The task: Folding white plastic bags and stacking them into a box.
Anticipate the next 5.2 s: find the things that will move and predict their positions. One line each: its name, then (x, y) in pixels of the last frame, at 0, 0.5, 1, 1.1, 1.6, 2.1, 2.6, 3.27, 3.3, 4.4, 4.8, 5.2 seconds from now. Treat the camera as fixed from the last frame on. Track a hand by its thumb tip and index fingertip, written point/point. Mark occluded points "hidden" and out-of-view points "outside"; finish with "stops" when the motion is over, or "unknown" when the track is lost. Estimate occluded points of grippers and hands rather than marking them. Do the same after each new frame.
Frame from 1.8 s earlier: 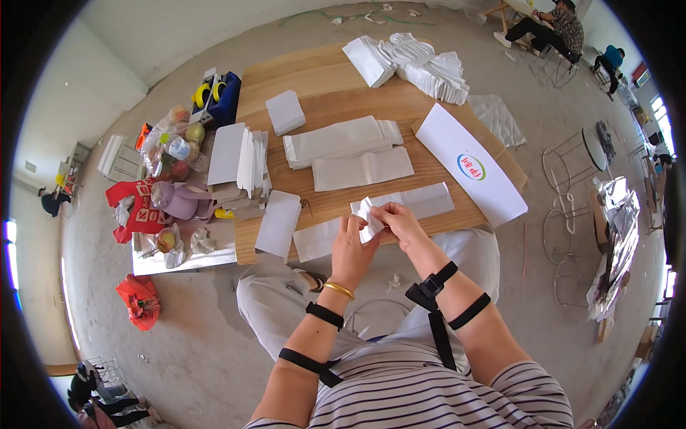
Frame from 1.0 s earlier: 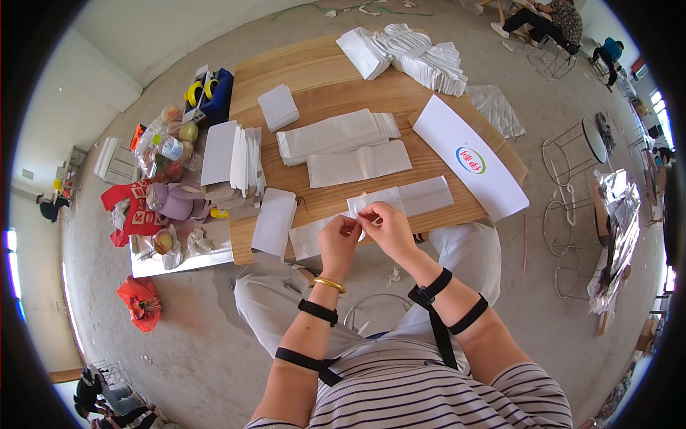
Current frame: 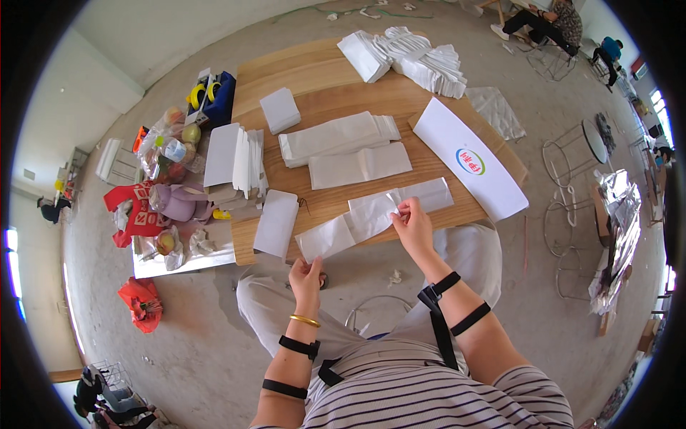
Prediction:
white plastic bag: (349, 227) (346, 225) (346, 216) (346, 216) (350, 214) (368, 213) (368, 213) (349, 218) (349, 217) (352, 218) (353, 215) (348, 217)
left hand: (316, 255)/(313, 264) (308, 243)/(306, 252) (303, 238)/(296, 248) (304, 239)/(295, 249) (376, 233)/(365, 220) (416, 230)/(400, 193) (418, 230)/(408, 196) (359, 255)/(359, 241) (358, 257)/(358, 243) (392, 234)/(378, 200) (338, 237)/(319, 211) (307, 243)/(297, 239)
right hand: (392, 214)/(402, 208) (397, 214)/(402, 209) (399, 211)/(404, 207) (399, 211)/(404, 206) (409, 208)/(417, 201) (440, 196)/(450, 193) (446, 187)/(452, 187) (370, 201)/(370, 193) (368, 201)/(368, 194) (384, 225)/(392, 193) (390, 220)/(399, 192) (354, 244)/(357, 212)

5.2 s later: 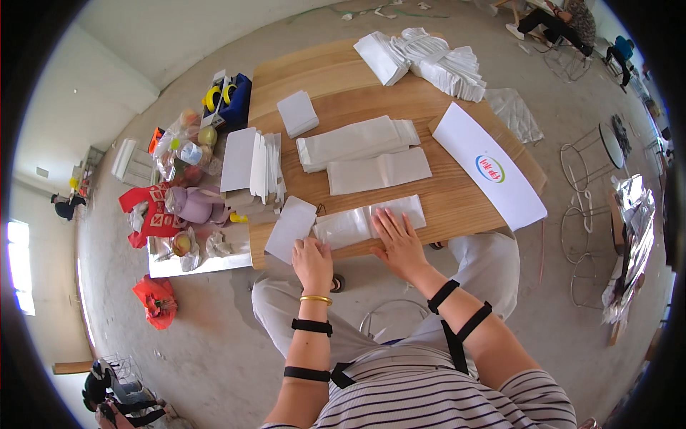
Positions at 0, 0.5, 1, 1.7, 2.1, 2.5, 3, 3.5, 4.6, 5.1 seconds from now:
white plastic bag: (367, 222) (362, 224) (394, 211) (407, 213) (407, 213) (407, 211) (405, 211) (405, 211) (422, 209) (420, 212)
left hand: (325, 247)/(315, 243) (321, 234)/(312, 236) (375, 238)/(358, 215) (389, 251)/(373, 219) (390, 252)/(377, 219) (389, 254)/(378, 219) (380, 253)/(364, 216) (378, 243)/(344, 214) (397, 239)/(377, 205) (356, 236)/(340, 208)
right hand: (372, 249)/(375, 217) (371, 247)/(376, 216) (426, 206)/(429, 204) (447, 208)/(449, 204) (452, 207)/(457, 202) (387, 236)/(387, 208) (378, 243)/(381, 210) (371, 240)/(373, 206) (395, 235)/(403, 203) (418, 225)/(428, 196)

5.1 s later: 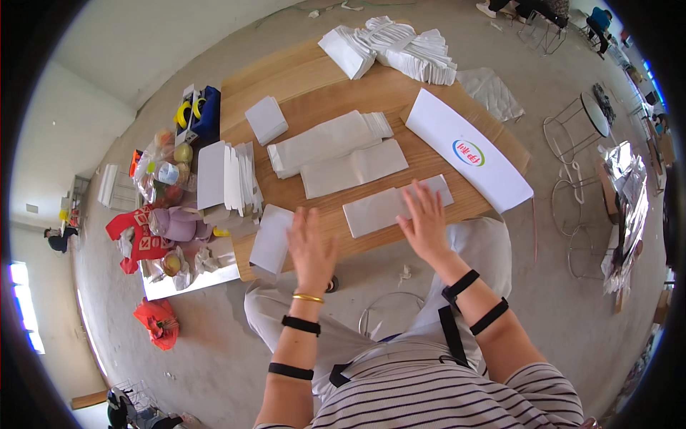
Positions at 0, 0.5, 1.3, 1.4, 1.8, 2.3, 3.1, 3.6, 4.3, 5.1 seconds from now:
white plastic bag: (354, 168) (354, 168) (355, 175) (355, 174) (355, 174) (355, 175) (360, 171) (352, 188) (343, 190) (350, 208)
left hand: (337, 239)/(317, 212) (319, 221)/(304, 200) (366, 182)/(363, 179) (365, 181)/(362, 180) (360, 178)/(359, 177) (381, 177)/(379, 173) (368, 181)/(368, 177) (373, 201)/(363, 190) (316, 190)/(321, 192) (313, 212)/(304, 217)
right hand: (399, 219)/(406, 190) (410, 213)/(413, 193) (412, 210)/(414, 197) (413, 210)/(415, 197) (412, 206)/(414, 196) (403, 204)/(405, 198) (380, 170)/(386, 180) (372, 175)/(382, 190) (368, 187)/(385, 197) (401, 210)/(414, 214)

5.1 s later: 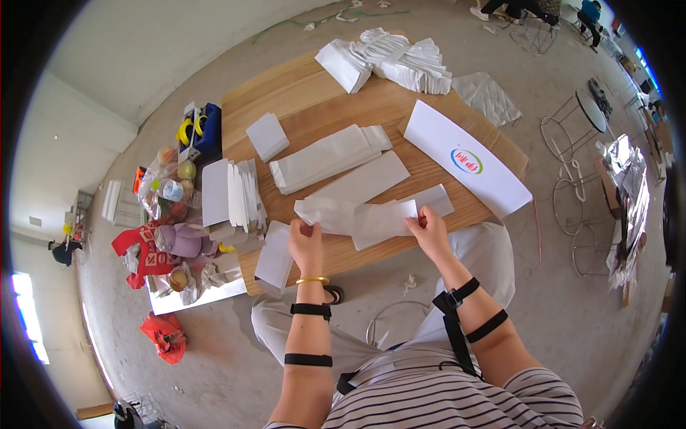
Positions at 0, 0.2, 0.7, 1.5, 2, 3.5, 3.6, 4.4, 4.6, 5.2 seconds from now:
white plastic bag: (355, 219) (348, 229) (336, 237) (359, 230) (362, 229) (351, 234) (351, 234) (339, 238) stops
left hand: (319, 224)/(310, 229) (314, 247)/(306, 253) (307, 261)/(296, 268) (418, 238)/(398, 203) (420, 241)/(409, 207) (420, 241)/(408, 206) (419, 241)/(407, 206) (286, 260)/(267, 255) (295, 255)/(282, 255) (291, 251)/(277, 250)
right hand: (404, 220)/(417, 222) (403, 217)/(413, 219) (394, 215)/(403, 217) (441, 205)/(447, 199) (442, 201)/(449, 199) (426, 205)/(429, 209) (425, 205)/(429, 209) (417, 211)/(419, 213) (412, 217)/(415, 218) (378, 240)/(382, 238)

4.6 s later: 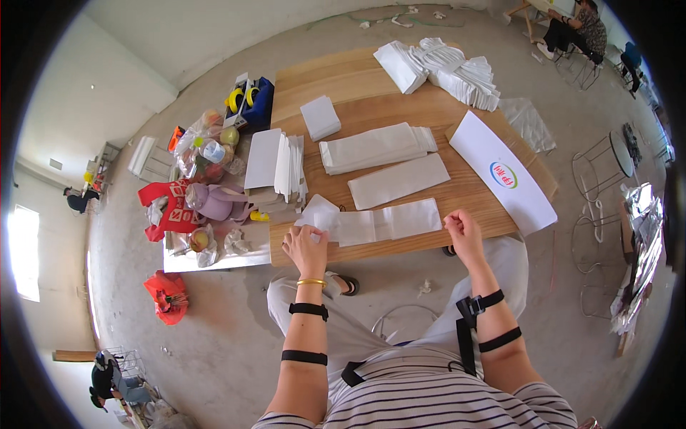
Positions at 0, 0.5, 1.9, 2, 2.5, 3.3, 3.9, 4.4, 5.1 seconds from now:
white plastic bag: (373, 225) (371, 225) (423, 215) (425, 215) (428, 214) (426, 214) (434, 213) stops
left hand: (326, 236)/(313, 233) (323, 231)/(308, 228) (408, 250)/(388, 212) (407, 249)/(386, 213) (408, 249)/(390, 215) (402, 250)/(384, 214) (432, 241)/(412, 202) (446, 241)/(428, 206) (415, 243)/(399, 210)
right hand: (446, 219)/(448, 220) (411, 234)/(415, 233) (449, 211)/(449, 209) (451, 212)/(451, 210) (457, 210)/(459, 209) (397, 241)/(398, 213) (453, 208)/(463, 182) (455, 220)/(462, 199) (414, 238)/(421, 209)

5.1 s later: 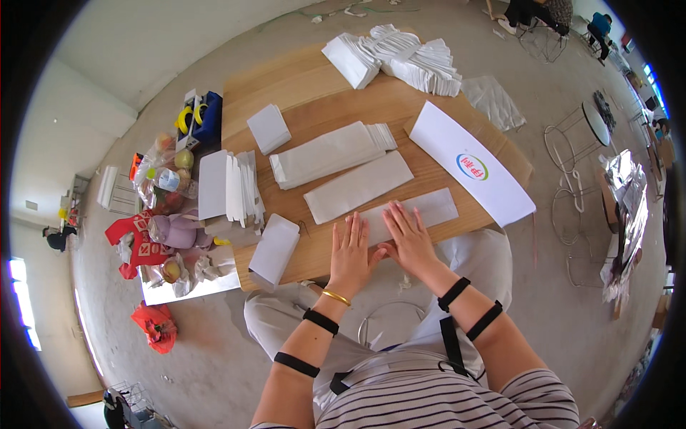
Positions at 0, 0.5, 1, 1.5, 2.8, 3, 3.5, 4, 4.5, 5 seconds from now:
white plastic bag: (359, 187) (361, 180) (361, 178) (365, 176) (329, 238) (324, 241) (336, 232) (342, 232) (345, 232) (366, 223)
left hand: (384, 247)/(362, 215) (342, 195)/(343, 191) (349, 193)/(346, 191) (340, 185)/(338, 185) (282, 241)/(282, 243) (276, 250)/(276, 251) (295, 264)/(282, 253) (356, 265)/(344, 238) (358, 260)/(347, 231) (415, 248)/(402, 211)
right hand: (383, 242)/(386, 211) (404, 228)/(406, 211) (406, 227)/(407, 218) (403, 226)/(405, 218) (368, 219)/(374, 208) (376, 220)/(381, 216) (385, 229)/(389, 229) (388, 227)/(398, 220) (397, 222)/(404, 214) (443, 205)/(455, 195)

